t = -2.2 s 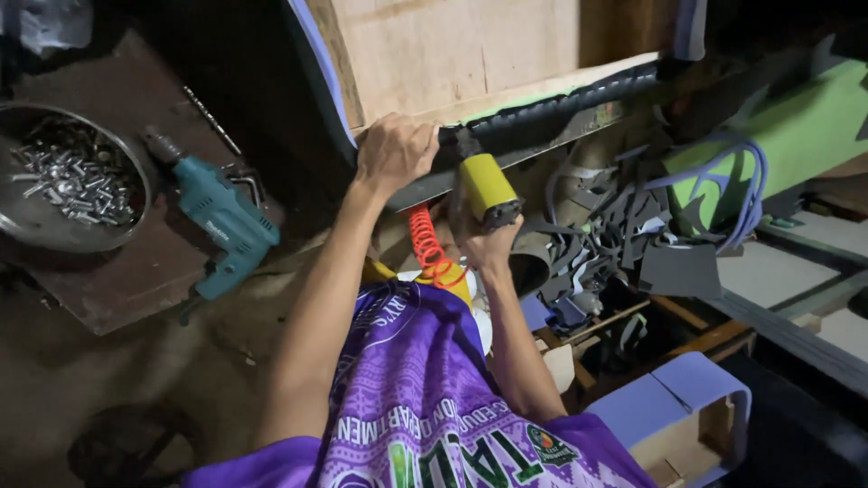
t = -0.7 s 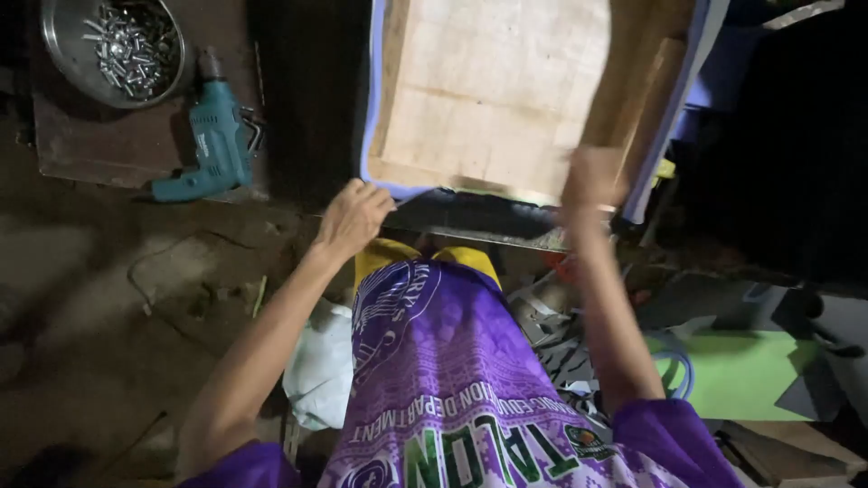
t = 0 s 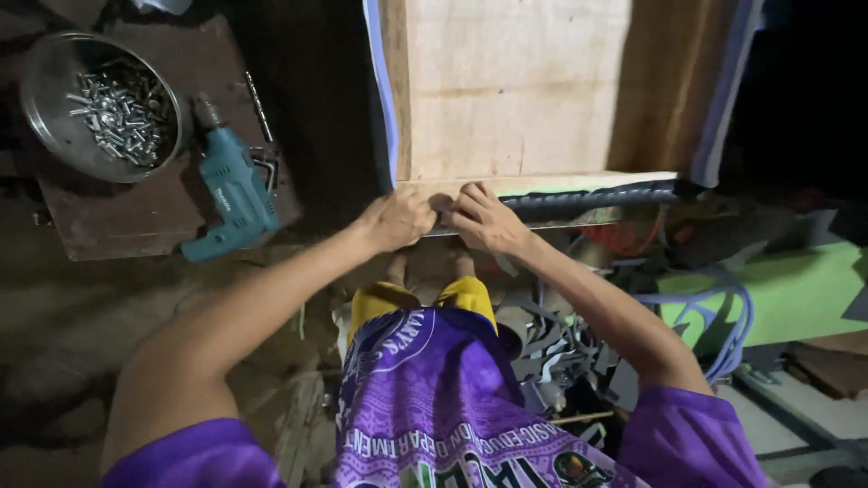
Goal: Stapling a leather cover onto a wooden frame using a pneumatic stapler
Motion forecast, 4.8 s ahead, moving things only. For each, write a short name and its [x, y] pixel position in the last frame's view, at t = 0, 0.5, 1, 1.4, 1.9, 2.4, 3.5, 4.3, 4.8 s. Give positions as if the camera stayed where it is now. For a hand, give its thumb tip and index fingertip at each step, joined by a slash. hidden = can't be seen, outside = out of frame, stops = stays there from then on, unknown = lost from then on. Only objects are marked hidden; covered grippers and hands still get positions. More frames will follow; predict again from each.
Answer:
yellow pneumatic stapler: hidden hidden hidden hidden hidden hidden [744, 221] [436, 267] [418, 269]
foam-padded wooden frame: [542, 88] [535, 106] [536, 111] [526, 99] [528, 101] [529, 103] [522, 115] [510, 146] [508, 155]
black leather cover: [542, 205] [537, 202] [543, 203] [532, 194] [535, 191] [546, 198] [528, 212] [523, 212] [513, 215]
left hand: [425, 227]/[424, 220] [422, 225]/[420, 220] [420, 229]/[416, 231] [436, 210]/[418, 223] [442, 209]/[424, 206] [438, 189]/[428, 197] [435, 193]/[423, 205] [430, 192]/[428, 196] [430, 190]/[430, 194]
right hand: [449, 216]/[442, 214] [444, 219]/[443, 221] [441, 219]/[450, 222] [441, 215]/[446, 215] [439, 203]/[445, 198] [484, 186]/[481, 186] [721, 206]/[750, 212] [449, 260]/[452, 253] [426, 257]/[432, 246]

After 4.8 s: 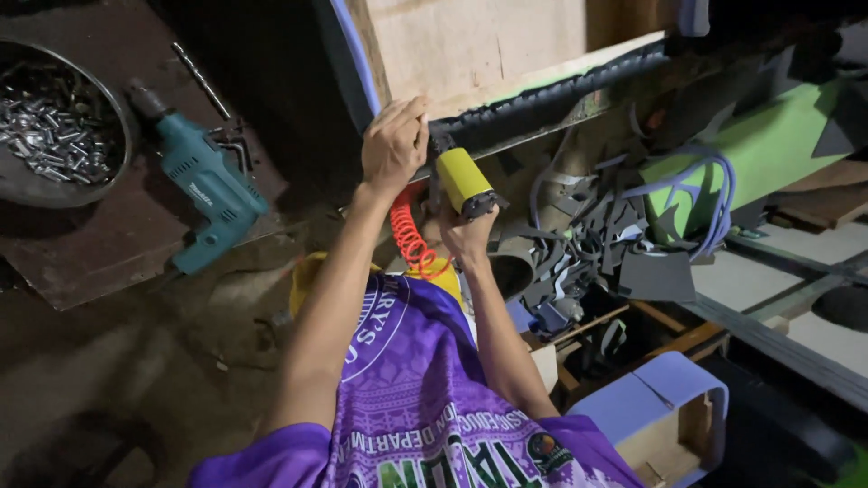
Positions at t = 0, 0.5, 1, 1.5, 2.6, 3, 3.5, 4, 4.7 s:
yellow pneumatic stapler: [462, 179] [706, 102] outside outside hidden hidden hidden hidden outside
foam-padded wooden frame: [502, 49] [504, 6] outside outside outside outside outside outside outside
black leather cover: [522, 115] [527, 103] [525, 116] [555, 94] [527, 100] [532, 105] [536, 100] [535, 99] [542, 102]
left hand: [428, 114]/[427, 120] [427, 146]/[412, 129] [399, 158]/[399, 157] [374, 129]/[382, 136] [385, 181]/[397, 113] [386, 158]/[401, 118] [402, 147]/[394, 121] [406, 142]/[399, 123] [412, 118]/[405, 119]
right hand: [439, 191]/[443, 178] [661, 122]/[679, 114] outside [412, 157]/[405, 152] [386, 160]/[398, 156] [393, 164]/[390, 152] [411, 141]/[411, 133] [413, 129]/[413, 126] outside

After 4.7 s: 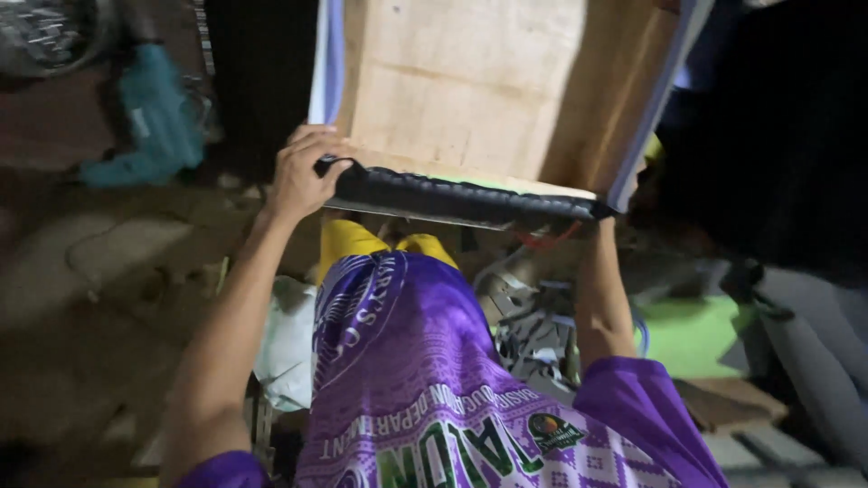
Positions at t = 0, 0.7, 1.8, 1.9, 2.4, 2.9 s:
yellow pneumatic stapler: [651, 149] [650, 219] [358, 234] [356, 232] [346, 229] [628, 267]
foam-padded wooden frame: [488, 92] [475, 106] [439, 147] [438, 147] [430, 144] [458, 98]
black leather cover: [468, 202] [455, 203] [442, 198] stops
left hand: [354, 159]/[349, 157] [343, 163]/[336, 160] [350, 158]/[336, 151] [351, 162]/[348, 145] [351, 156]/[345, 146] [344, 214]/[344, 214]
right hand: [615, 158]/[628, 151] [647, 217]/[657, 227] [328, 238]/[348, 223] [327, 237]/[356, 224] [316, 242]/[344, 229] [595, 270]/[614, 268]

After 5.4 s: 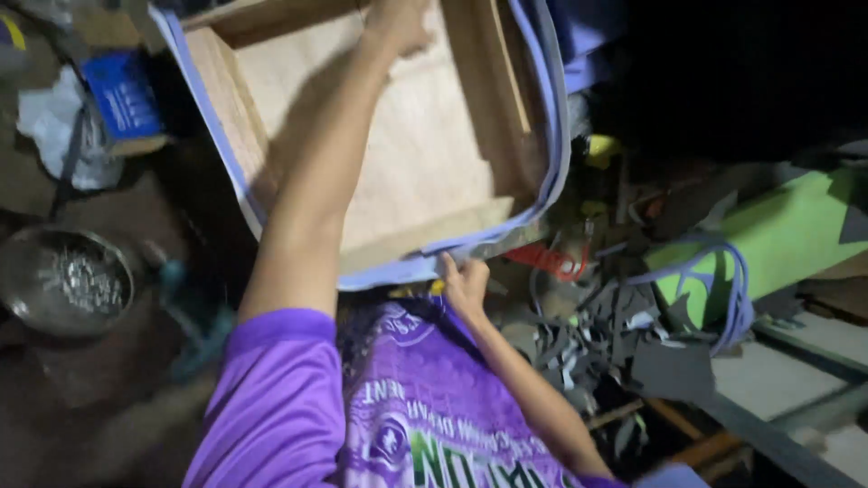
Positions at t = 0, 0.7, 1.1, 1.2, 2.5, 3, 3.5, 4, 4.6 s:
yellow pneumatic stapler: [601, 149] [601, 149] [601, 149] [601, 149] [601, 149] [601, 149] [601, 149] [592, 153] [480, 290]
foam-padded wooden frame: [387, 136] [357, 144] [355, 138] [359, 136] [381, 137] [378, 155] [376, 158] [386, 151] [378, 163]
black leather cover: [441, 268] [399, 273] [413, 271] [416, 267] [437, 224] [417, 227] [426, 221] stops
right hand: [449, 254]/[450, 275] [413, 280]/[412, 267] [422, 264]/[425, 260] [421, 261]/[426, 259] [395, 227]/[408, 220] [412, 225]/[424, 217] [453, 194]/[460, 191] [581, 168]/[617, 155] [488, 289]/[482, 285]

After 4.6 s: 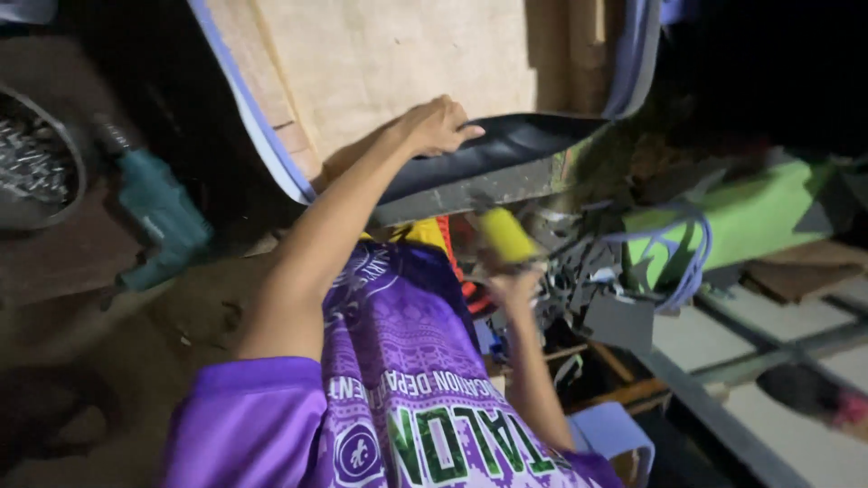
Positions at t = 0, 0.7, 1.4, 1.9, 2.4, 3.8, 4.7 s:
yellow pneumatic stapler: [505, 237] [479, 212] [645, 204] [644, 153] [578, 101] [551, 50] [561, 101]
foam-padded wooden frame: [427, 65] [421, 65] [429, 39] stops
black leather cover: [468, 152] [471, 152] [469, 215] stops
strip of staples: hidden hidden hidden hidden hidden outside [582, 120]
left hand: [477, 129]/[447, 144] [483, 129]/[444, 132] [568, 178]/[561, 176] [629, 247]/[630, 226] [565, 155]/[572, 156] [559, 126]/[563, 111] [566, 149]/[566, 124]
right hand: [515, 238]/[506, 231] [485, 225]/[478, 198] [602, 225]/[606, 223] [615, 162]/[609, 167] outside outside [604, 93]/[601, 71]

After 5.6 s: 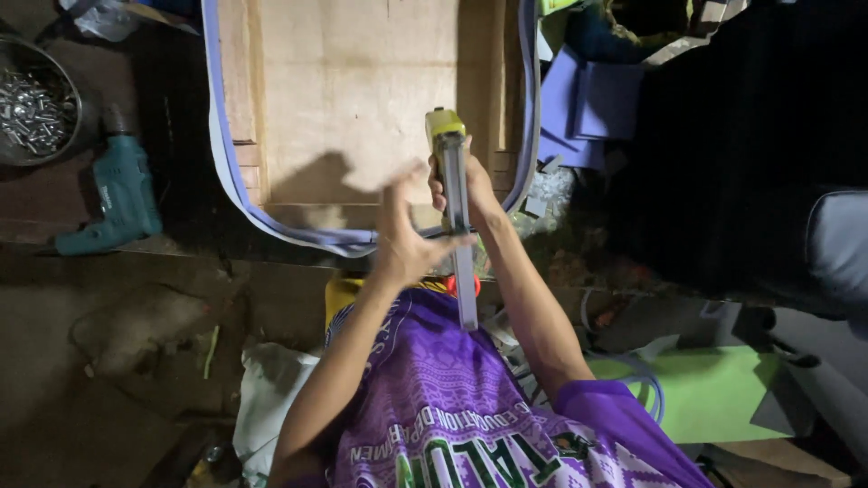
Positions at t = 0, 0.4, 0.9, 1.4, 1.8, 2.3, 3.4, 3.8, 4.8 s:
yellow pneumatic stapler: [449, 160] [443, 187] [540, 197] [617, 224] [601, 220] [601, 220] [601, 220] [601, 220] [607, 228]
foam-padded wooden frame: [373, 106] [373, 106] [373, 106] [373, 106] [373, 106] [373, 106] [390, 125] [386, 136] [385, 150]
black leather cover: [359, 251] [359, 251] [359, 251] [377, 250] [377, 253] [376, 244] [406, 221] [385, 222] [385, 217]
left hand: [477, 240]/[426, 181] [464, 185]/[447, 167] [401, 190]/[393, 181] [369, 258]/[366, 249] [369, 256]/[371, 255] [392, 167]/[391, 149] [401, 203]/[392, 177] [395, 223]/[382, 194] [402, 196]/[376, 201]
right hand: [463, 139]/[428, 165] [450, 180]/[433, 200] [514, 217]/[535, 212] [599, 218]/[609, 226] [439, 271]/[440, 244] [368, 249]/[382, 248] [386, 222]/[390, 217] [364, 192]/[387, 203] [589, 239]/[584, 242]

